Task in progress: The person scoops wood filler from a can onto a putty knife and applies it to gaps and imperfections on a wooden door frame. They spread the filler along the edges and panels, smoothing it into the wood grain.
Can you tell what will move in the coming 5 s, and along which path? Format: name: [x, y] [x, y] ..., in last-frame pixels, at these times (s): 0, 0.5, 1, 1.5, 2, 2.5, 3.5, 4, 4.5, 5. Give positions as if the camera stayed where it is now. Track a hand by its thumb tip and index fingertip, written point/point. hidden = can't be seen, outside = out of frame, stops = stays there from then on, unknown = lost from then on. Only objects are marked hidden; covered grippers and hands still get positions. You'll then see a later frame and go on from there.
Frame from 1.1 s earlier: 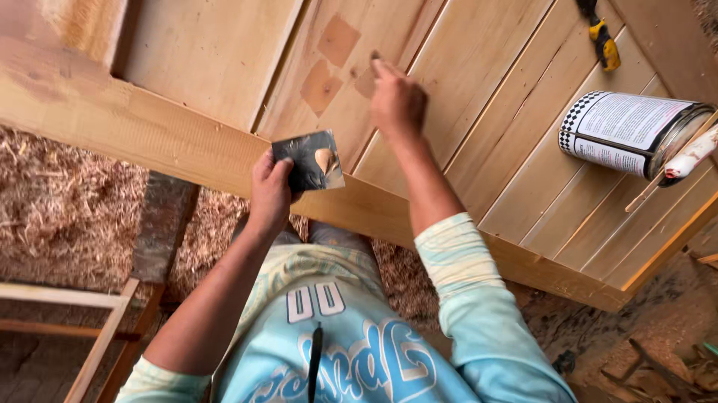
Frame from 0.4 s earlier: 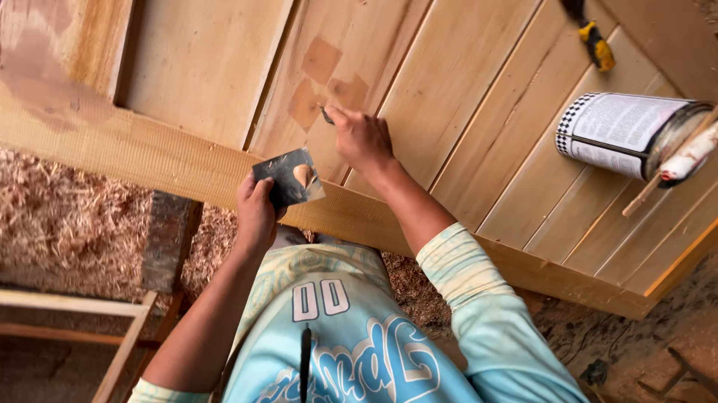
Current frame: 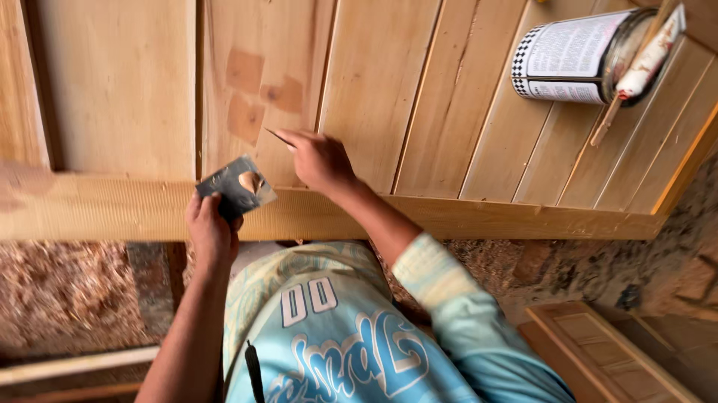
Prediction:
square metal scraper with filler blob: [237, 188] [336, 153] [377, 151] [438, 103] [440, 91] [381, 69] [400, 98] [395, 108] [392, 125] [435, 111]
dark flat metal putty scraper: [282, 139] [389, 204] [464, 192] [528, 104] [485, 95] outside [491, 18] [463, 48] [473, 85] [507, 136]
left hand: [220, 192]/[222, 184] [311, 155]/[314, 153] [362, 142]/[367, 134] [424, 97]/[428, 93] [427, 75]/[429, 70] [365, 61]/[371, 52] [383, 93]/[389, 87] [379, 101]/[384, 94] [376, 117]/[384, 110] [414, 114]/[414, 107]
right hand: [296, 147]/[279, 134] [390, 214]/[388, 196] [465, 196]/[463, 186] [527, 108]/[528, 93] [497, 96]/[481, 92] [502, 7]/outside [500, 34]/[493, 14] [473, 50]/[453, 42] [487, 90]/[472, 77] [504, 137]/[508, 115]

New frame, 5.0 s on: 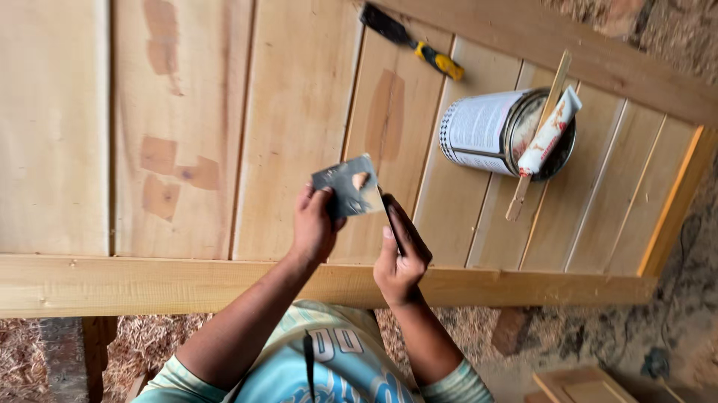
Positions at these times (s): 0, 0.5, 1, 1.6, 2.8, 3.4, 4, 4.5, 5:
square metal scraper with filler blob: [348, 187] [352, 215] [366, 247] [386, 270] [190, 127] [202, 133] [210, 133] [215, 132] [229, 131]
dark flat metal putty scraper: [393, 223] [426, 263] [442, 315] [431, 352] outside outside outside outside outside
left hand: [326, 191]/[327, 184] [322, 202]/[329, 198] [344, 229]/[359, 226] [363, 254]/[373, 244] [170, 127]/[177, 117] [181, 138]/[189, 128] [190, 135]/[196, 127] [194, 135]/[201, 126] [208, 131]/[214, 122]
right hand: [391, 223]/[392, 202] [432, 263]/[433, 249] [448, 311]/[453, 298] [451, 346]/[428, 346] outside outside outside outside outside

